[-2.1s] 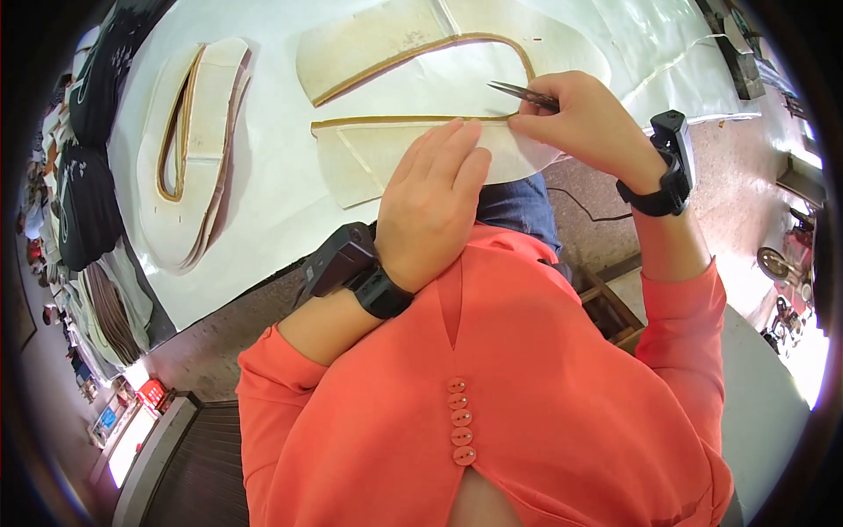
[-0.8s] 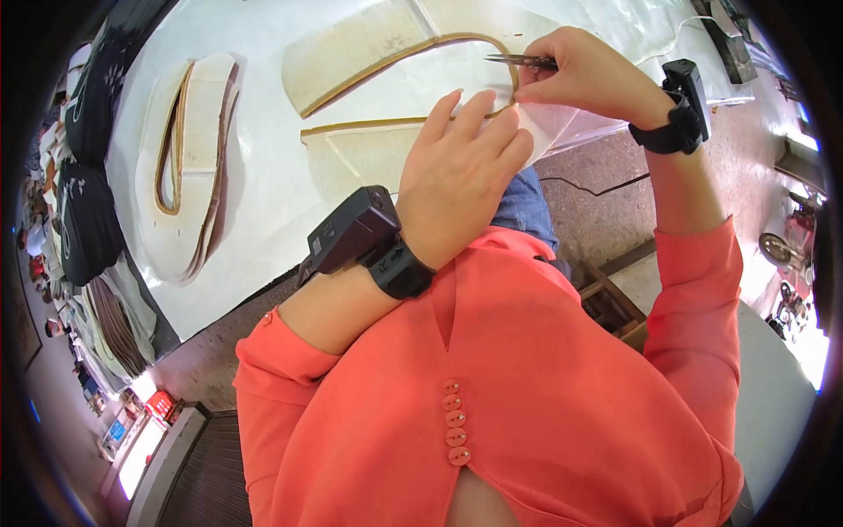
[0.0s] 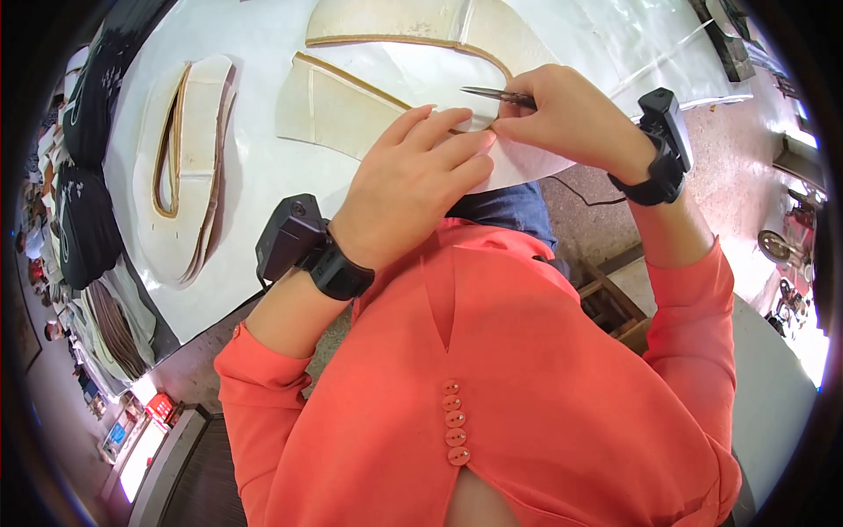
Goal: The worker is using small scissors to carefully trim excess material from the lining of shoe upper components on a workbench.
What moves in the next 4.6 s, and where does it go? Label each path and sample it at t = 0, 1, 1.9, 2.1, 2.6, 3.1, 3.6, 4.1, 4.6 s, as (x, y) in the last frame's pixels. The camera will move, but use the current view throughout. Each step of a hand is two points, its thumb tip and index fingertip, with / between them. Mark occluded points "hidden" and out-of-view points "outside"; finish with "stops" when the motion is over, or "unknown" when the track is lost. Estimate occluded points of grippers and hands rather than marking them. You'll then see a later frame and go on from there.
small black thread snips: (503, 95) (516, 70) (501, 87) (482, 112) (488, 107) (495, 103) (499, 88) (487, 80) (471, 119)
cream shoe upper with tan trim: (428, 37) (431, 36) (484, 47) (500, 62) (498, 64) (493, 62) (492, 59) (490, 53) (485, 68)
thin white reinforcing tape: (645, 69) (658, 53) (643, 61) (642, 68) (638, 65) (635, 56) (646, 47) (647, 43) (636, 60)
left hand: (461, 171)/(486, 152) (484, 166)/(503, 148) (448, 205)/(460, 175) (420, 197)/(432, 166) (443, 195)/(462, 177) (458, 182)/(472, 170) (476, 176)/(490, 159) (453, 203)/(463, 176) (439, 202)/(450, 187)
right hand: (506, 127)/(521, 121) (519, 101)/(534, 94) (508, 112)/(523, 101) (488, 136)/(501, 128) (490, 136)/(503, 131) (501, 132)/(519, 125) (508, 116)/(523, 104) (492, 120)/(508, 113) (477, 143)/(490, 137)

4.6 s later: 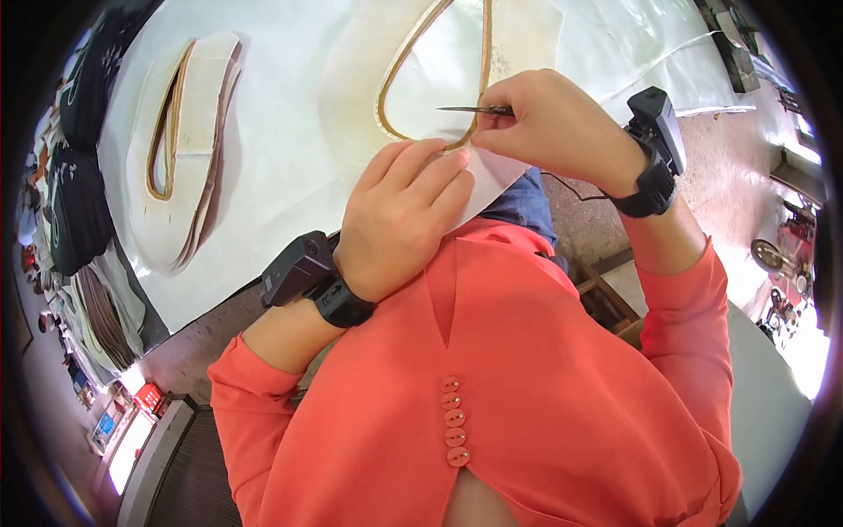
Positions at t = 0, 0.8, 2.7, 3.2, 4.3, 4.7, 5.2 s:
small black thread snips: (482, 109) (478, 89) (490, 78) (483, 75) (509, 50) (514, 42) (519, 60)
cream shoe upper with tan trim: (501, 59) (478, 142) (498, 136) (494, 140) (509, 128) (509, 121) (502, 142)
thin white reinforcing tape: (651, 63) (648, 54) (664, 51) (659, 45) (661, 37) (662, 43) (663, 48)
left hand: (447, 192)/(459, 177) (461, 187)/(468, 168) (466, 177)/(477, 159) (462, 178)/(469, 158) (483, 158)/(486, 142) (481, 165)/(483, 150) (470, 175)/(475, 161)
right hand: (488, 134)/(500, 129) (487, 120)/(500, 111) (498, 108)/(510, 102) (487, 105)/(498, 98) (512, 79)/(525, 70) (510, 81)/(521, 76) (523, 94)/(532, 84)

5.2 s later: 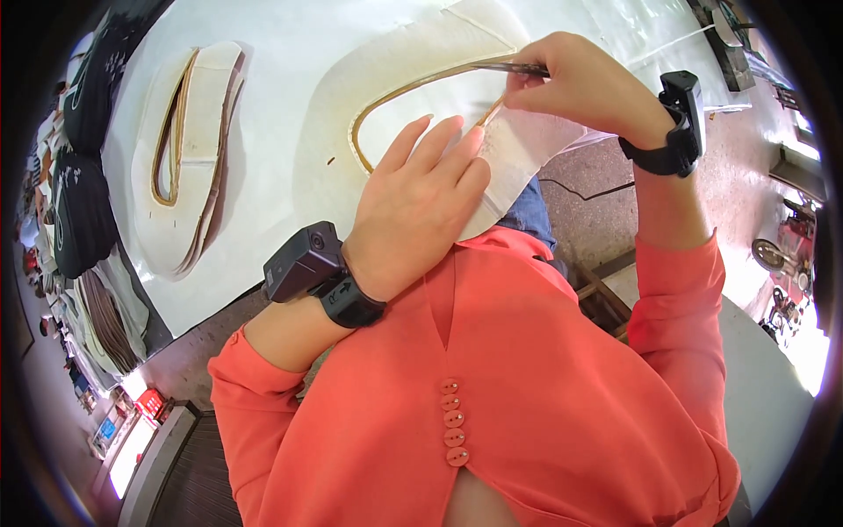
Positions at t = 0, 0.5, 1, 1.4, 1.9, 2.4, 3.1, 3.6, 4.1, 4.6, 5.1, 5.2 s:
small black thread snips: (514, 67) (516, 61) (552, 51) (551, 40) (571, 66) (554, 145) (579, 143) (589, 137) (592, 126) (579, 136) stops
cream shoe upper with tan trim: (498, 148) (509, 139) (522, 139) (533, 135) (526, 156) (522, 168) (535, 174) stops
thin white reinforcing tape: (655, 50) (652, 45) (661, 41) (662, 40) (672, 48) (675, 85) (648, 87) stops
left hand: (467, 181)/(472, 166) (473, 172)/(488, 153) (481, 148)/(499, 131) (490, 136)/(502, 122) (498, 116)/(523, 101) (507, 109)/(529, 92) (510, 116)/(538, 104) (507, 116)/(534, 105) (513, 117)/(539, 102) (517, 127)/(543, 114) stops
right hand: (517, 100)/(526, 90) (513, 97)/(527, 91) (542, 84)/(553, 81) (539, 66)/(557, 68) (559, 78)/(556, 69) (572, 146)/(565, 134) (577, 150)/(604, 153) (588, 140)/(617, 145) (594, 134)/(622, 143) (576, 138)/(607, 141) (574, 142)/(603, 145) (575, 145)/(602, 147)

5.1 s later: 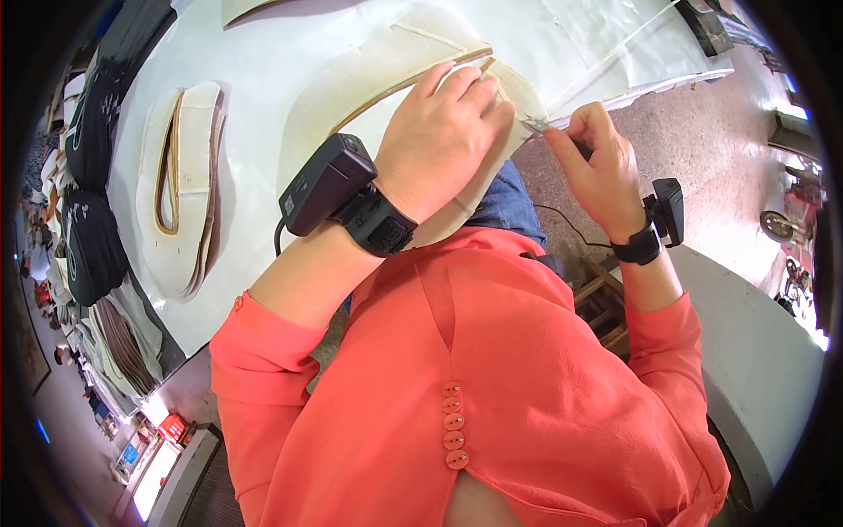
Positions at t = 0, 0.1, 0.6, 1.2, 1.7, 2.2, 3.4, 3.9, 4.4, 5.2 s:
small black thread snips: (543, 128) (543, 128) (538, 127) (550, 90) (496, 137) (479, 127) (488, 108) (468, 118) (467, 113) (598, 42)
cream shoe upper with tan trim: (482, 174) (482, 174) (482, 175) (473, 171) (432, 175) (380, 165) (207, 174) stops
cream shoe upper with tan trim: (248, 9) (248, 9) (248, 9) (248, 9) (248, 9) (248, 9) (248, 9) outside outside (367, 63)
thin white reinforcing tape: (606, 63) (606, 63) (606, 63) (606, 63) (606, 63) (606, 63) (606, 63) (606, 63) (606, 63) (617, 3)
left hand: (479, 123)/(502, 107) (480, 123)/(502, 107) (482, 123)/(503, 106) (461, 129)/(497, 107) (244, 207)/(247, 187) (249, 200)/(249, 195) (261, 31)/(252, 17) outside outside (384, 220)/(381, 190)
right hand: (542, 134)/(574, 132) (544, 136)/(575, 134) (538, 131)/(567, 130) (538, 103)/(550, 98) (487, 157)/(489, 89) (470, 146)/(474, 73) (457, 117)/(454, 85) (455, 125)/(446, 102) (454, 125)/(446, 101) (568, 37)/(553, 41)

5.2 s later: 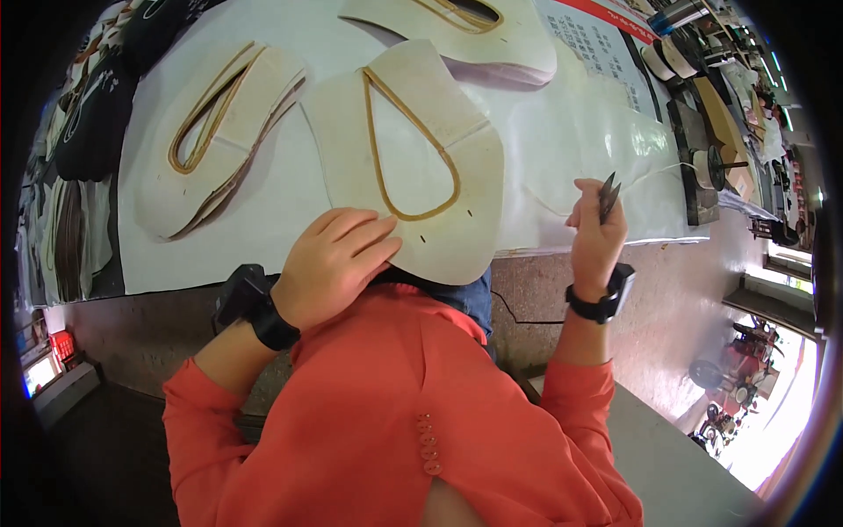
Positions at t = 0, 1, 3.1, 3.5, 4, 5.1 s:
small black thread snips: (607, 198) (416, 126) (375, 138) (381, 127) (377, 114) (513, 140)
cream shoe upper with tan trim: (441, 138) (402, 212) (377, 213) (379, 215) (380, 209) (397, 212)
thin white reinforcing tape: (639, 178) (670, 163) (376, 181) (380, 174) (380, 168) (453, 149)
left hand: (379, 266)/(391, 242) (407, 273)/(413, 241) (352, 230)/(335, 193) (352, 232)/(352, 195) (354, 216)/(354, 191) (364, 195)/(371, 180)
right hand: (587, 186)/(574, 183) (428, 133)/(436, 123) (378, 165)/(389, 159) (381, 150)/(390, 144) (386, 140)/(398, 133) (499, 155)/(507, 168)

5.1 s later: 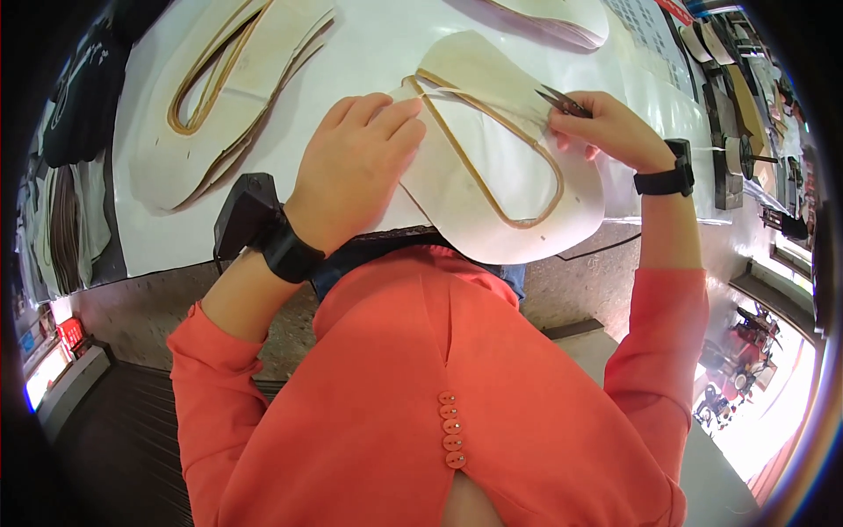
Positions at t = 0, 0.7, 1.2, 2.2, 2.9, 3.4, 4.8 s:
small black thread snips: (564, 103) (507, 100) (524, 119) (511, 129) (526, 150) (532, 146) (541, 142)
cream shoe upper with tan trim: (461, 171) (458, 155) (457, 155) (456, 155) (469, 172) (472, 173) (421, 167)
thin white reinforcing tape: (494, 105) (445, 106) (447, 138) (454, 144) (478, 169) (479, 167) (644, 156)
left hand: (405, 150)/(415, 134) (400, 192)/(409, 159) unknown
right hand: (550, 117)/(554, 131) (474, 115)/(483, 138) (497, 141)/(514, 157) (496, 148)/(512, 160) (514, 174)/(519, 179) (520, 168)/(532, 171) (538, 164)/(547, 164)

